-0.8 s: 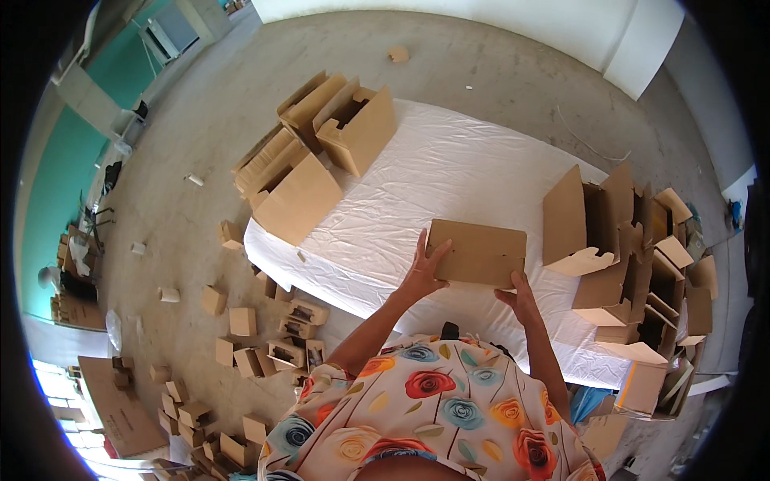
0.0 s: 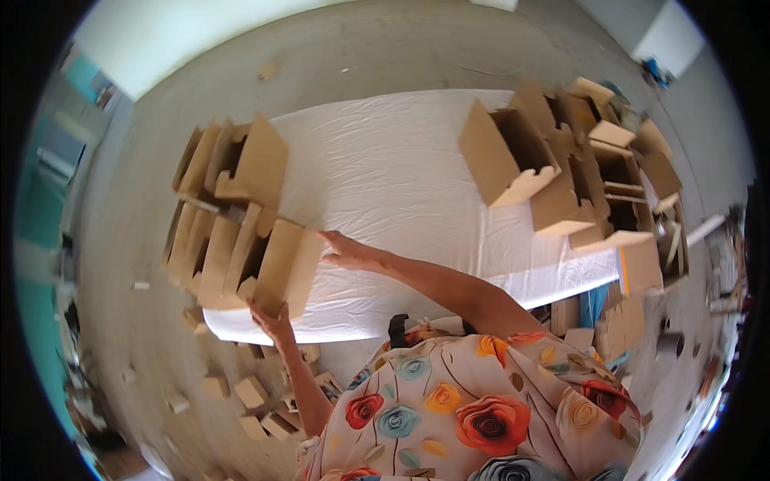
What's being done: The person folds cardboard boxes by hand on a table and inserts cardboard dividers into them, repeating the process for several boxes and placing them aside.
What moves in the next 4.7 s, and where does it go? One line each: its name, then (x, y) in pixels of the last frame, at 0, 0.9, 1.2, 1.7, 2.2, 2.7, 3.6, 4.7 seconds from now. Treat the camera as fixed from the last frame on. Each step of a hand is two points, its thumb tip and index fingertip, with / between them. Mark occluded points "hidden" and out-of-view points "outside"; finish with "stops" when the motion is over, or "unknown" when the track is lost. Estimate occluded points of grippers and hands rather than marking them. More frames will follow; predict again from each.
brown cardboard box: (505, 154) (476, 201) (480, 217) (466, 225) (456, 224) (461, 208) (454, 229) (453, 206)
left hand: (284, 306)/(247, 297) (440, 253)/(453, 238) (452, 228)/(447, 217) (424, 259)/(421, 207) (435, 258)/(420, 242) (443, 246)/(422, 238) (446, 264)/(411, 256) (429, 257)/(415, 236)
right hand: (325, 257)/(318, 228) (507, 248)/(512, 244) (520, 267)/(524, 257) (486, 282)/(521, 231) (490, 267)/(504, 231) (581, 187)/(585, 178) (542, 180)/(543, 168) (523, 212)/(524, 181)

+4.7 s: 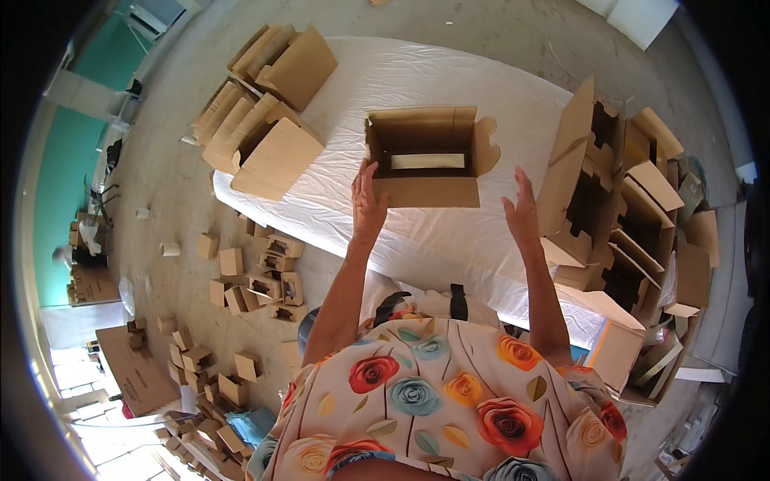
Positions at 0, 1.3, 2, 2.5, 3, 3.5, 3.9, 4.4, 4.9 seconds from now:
brown cardboard box: (426, 156) (424, 152) (430, 159) (359, 83) (338, 81) stops
brown cardboard box: (575, 210) (575, 210) (575, 210) (575, 210) (575, 210) (575, 210) (520, 200) (462, 196) (457, 205)
left hand: (384, 195)/(374, 166) (393, 158)/(378, 134) (407, 197)/(399, 150) (354, 118)/(329, 88) (333, 115)/(318, 90) (384, 193)/(385, 175) (448, 208)/(459, 198) (447, 226)/(448, 201) (426, 226)/(415, 174)
right hand: (503, 199)/(517, 168) (467, 171)/(478, 164) (475, 167)/(474, 172) (405, 73)/(406, 74) (391, 116)/(402, 104) (567, 226)/(587, 215) (525, 244)/(521, 231) (467, 210)/(468, 204) (494, 232)/(503, 207)

